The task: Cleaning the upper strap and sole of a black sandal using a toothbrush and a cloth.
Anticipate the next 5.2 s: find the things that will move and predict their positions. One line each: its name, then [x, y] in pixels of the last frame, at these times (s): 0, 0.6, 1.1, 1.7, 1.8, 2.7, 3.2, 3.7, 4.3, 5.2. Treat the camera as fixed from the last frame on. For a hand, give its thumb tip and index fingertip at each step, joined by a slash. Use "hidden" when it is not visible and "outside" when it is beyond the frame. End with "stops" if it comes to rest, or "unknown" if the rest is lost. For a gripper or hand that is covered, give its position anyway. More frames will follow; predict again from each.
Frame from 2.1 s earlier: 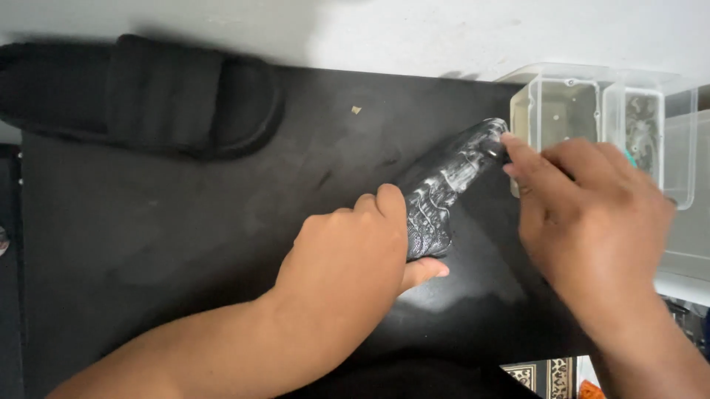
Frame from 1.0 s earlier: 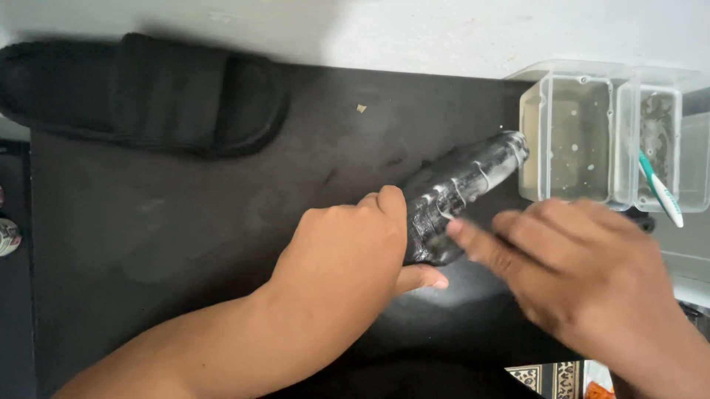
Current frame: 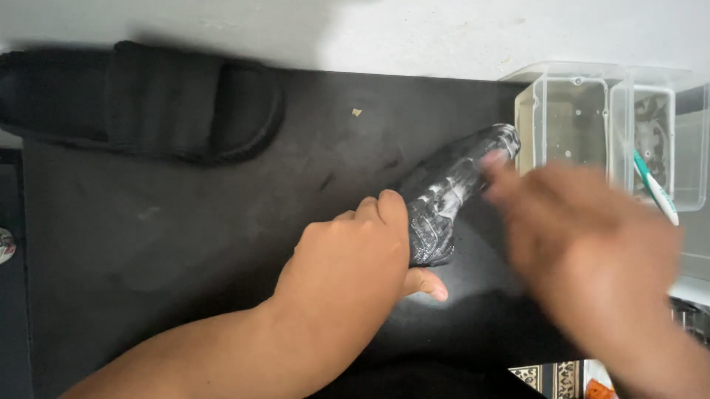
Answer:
black slide sandal: [430, 216] [433, 215] [425, 213] [412, 231] [414, 232] [405, 258] [401, 242] [390, 230] stops
black-handled brush: [544, 199] [536, 211] [553, 195] [564, 204] [537, 218] [555, 265] [557, 231] [573, 277] [566, 264] [573, 273]
left hand: [440, 303]/[375, 243] [434, 305]/[379, 237] [439, 292]/[370, 232] [415, 303]/[359, 251] [413, 302]/[359, 249] [404, 300]/[372, 250] [412, 277]/[361, 243] [408, 262]/[346, 230] [401, 264]/[340, 233] [392, 257]/[343, 235]
right hand: [516, 204]/[480, 179] [513, 197]/[492, 167] [523, 181]/[513, 153] [538, 190]/[524, 170] [514, 206]/[498, 182] [516, 266]/[515, 227] [541, 249]/[507, 209] [534, 273]/[531, 240] [516, 263]/[520, 233] [539, 265]/[551, 244]

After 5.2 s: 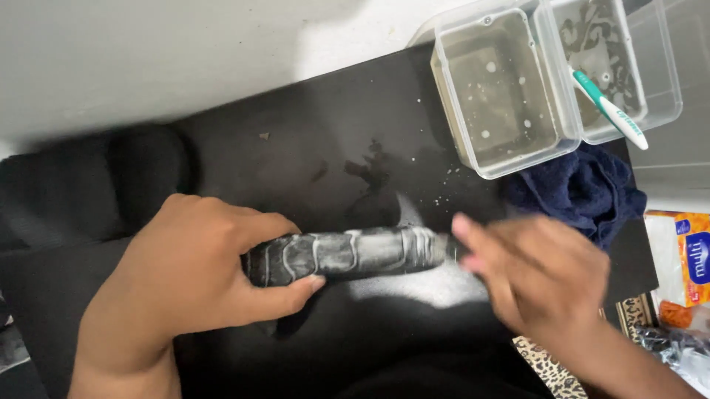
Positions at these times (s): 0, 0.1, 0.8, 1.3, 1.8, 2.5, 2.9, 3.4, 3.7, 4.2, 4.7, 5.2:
black slide sandal: [305, 257] [305, 257] [301, 246] [306, 249] [317, 265] [325, 267] [335, 271] [356, 276] [355, 273] [345, 265] [361, 271] [351, 260]
black-handled brush: [494, 255] [494, 238] [491, 259] [511, 247] [506, 219] [491, 231] [514, 196] [482, 204] [470, 204] [442, 218] [425, 262] [431, 256]
left hand: [312, 284]/[258, 277] [315, 282]/[263, 271] [310, 266]/[276, 266] [315, 274]/[286, 261] [338, 285]/[274, 275] [345, 291]/[284, 277] [361, 291]/[300, 283] [386, 290]/[317, 273] [383, 289]/[316, 268] [377, 335]/[303, 289] [392, 336]/[319, 300] [383, 326]/[307, 290]
right hand: [462, 252]/[463, 230] [470, 237]/[469, 212] [471, 252]/[477, 226] [477, 238]/[475, 210] [468, 222]/[460, 201] [459, 229]/[432, 217] [496, 203]/[452, 190] [473, 217]/[418, 200] [466, 209]/[404, 198] [445, 241]/[383, 213] [422, 250]/[361, 226] [422, 240]/[364, 235]

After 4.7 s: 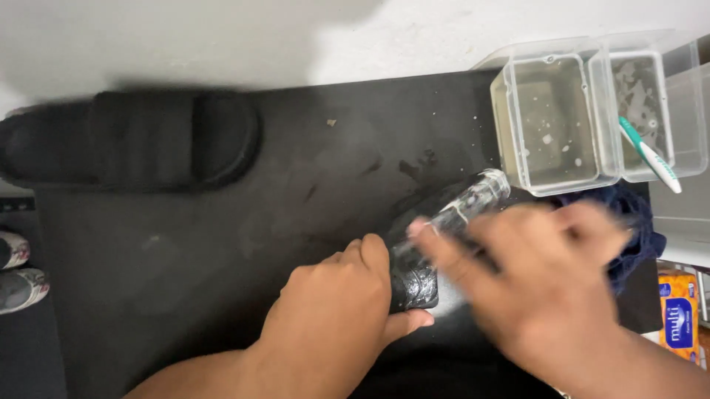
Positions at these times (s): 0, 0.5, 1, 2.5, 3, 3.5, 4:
black-handled brush: [488, 253] [498, 244] [494, 208] [501, 186] [505, 239] [468, 249] [489, 253]
left hand: [427, 328]/[365, 281] [426, 314]/[356, 270] [424, 312]/[355, 270] [430, 324]/[360, 281] stops
right hand: [481, 244]/[434, 210] [493, 231]/[440, 218] [523, 195]/[440, 184] [536, 187]/[455, 171] [520, 246]/[443, 228] [495, 248]/[422, 235] [509, 240]/[442, 229]

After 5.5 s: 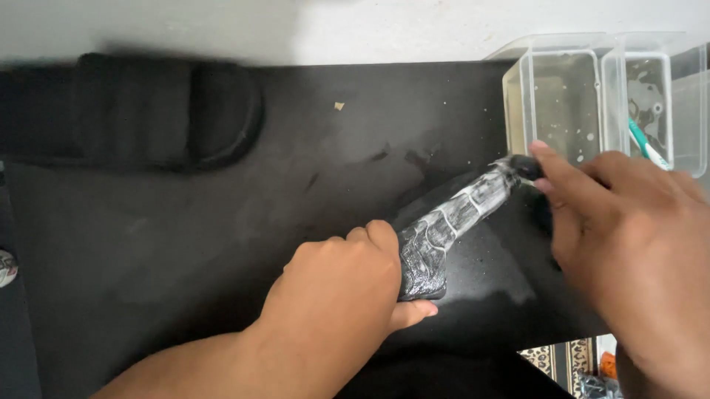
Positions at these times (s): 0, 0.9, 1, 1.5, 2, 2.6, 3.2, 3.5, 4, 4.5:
black slide sandal: [422, 246] [380, 245] [381, 247] [377, 244] [386, 257] [374, 293] [386, 265] [377, 281] [378, 278] [371, 287]
black-handled brush: [577, 177] [599, 216] [663, 193] [661, 128] [660, 139] stops
navy blue cloth: [633, 209] [633, 209] [633, 209] [633, 209] [633, 209] [425, 285] [428, 259] [387, 249] [377, 254] [383, 244]
left hand: [433, 320]/[363, 273] [392, 319]/[325, 269] [392, 318]/[324, 270] [394, 310]/[323, 258] [393, 325]/[336, 267] [389, 332]/[347, 267] [396, 326]/[335, 261] [397, 319]/[347, 254] stops
right hand: [556, 187]/[520, 159] [587, 214]/[580, 174] [638, 205]/[635, 163] [671, 134]/[678, 116] [562, 256]/[607, 224] [431, 366]/[441, 298] [461, 320]/[462, 284] [405, 299]/[407, 268] [405, 328]/[414, 298] [395, 316]/[398, 254]

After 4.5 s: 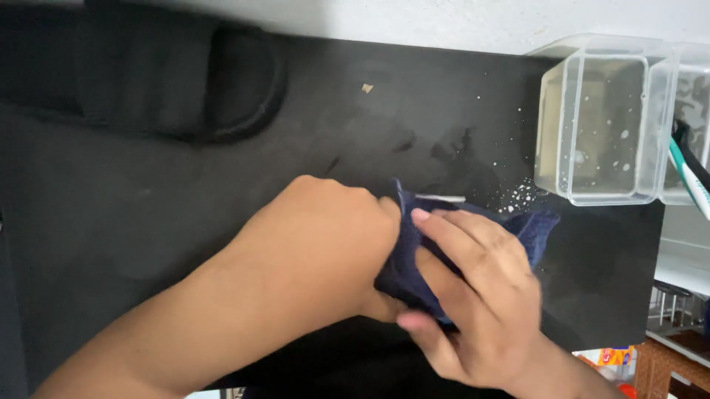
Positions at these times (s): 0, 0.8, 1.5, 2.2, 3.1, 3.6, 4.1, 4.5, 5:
black slide sandal: [386, 283] [395, 264] [392, 266] [394, 266] [400, 263] [400, 249] [428, 199] [433, 191] [426, 200]
navy blue cloth: [449, 255] [488, 259] [511, 252] [527, 270] [519, 256] [507, 289] [566, 257] [602, 242] [639, 244]
left hand: [409, 317]/[365, 245] [396, 331]/[353, 258] [388, 332]/[352, 253] [391, 332]/[360, 247] [400, 331]/[359, 262] [403, 323]/[371, 229] [443, 296]/[445, 146] [453, 258]/[461, 148] [445, 268]/[460, 189]
right hand: [421, 321]/[424, 253] [509, 285]/[496, 247] [524, 288]/[512, 256] [572, 258]/[547, 230] [533, 266]/[533, 227] [561, 259]/[560, 246] [540, 276]/[616, 242] [569, 275]/[632, 242] [649, 265]/[697, 228]

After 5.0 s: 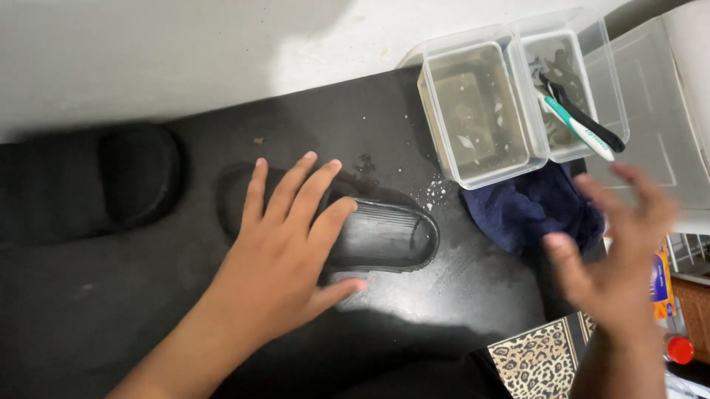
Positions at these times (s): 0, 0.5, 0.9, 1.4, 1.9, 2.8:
white and teal toothbrush: [579, 129] [575, 121] [605, 78] [523, 82] [575, 137] [559, 180]
left hand: [362, 282]/[346, 209] [345, 229]/[340, 209] [348, 228]/[338, 211] [346, 231]/[337, 213] [357, 234]/[333, 215] [349, 294]/[353, 201]
right hand: [556, 226]/[582, 181] [563, 120]/[580, 106] [642, 97]/[640, 103] [561, 88]/[566, 94] [611, 155]/[610, 159] [582, 202]/[587, 199]

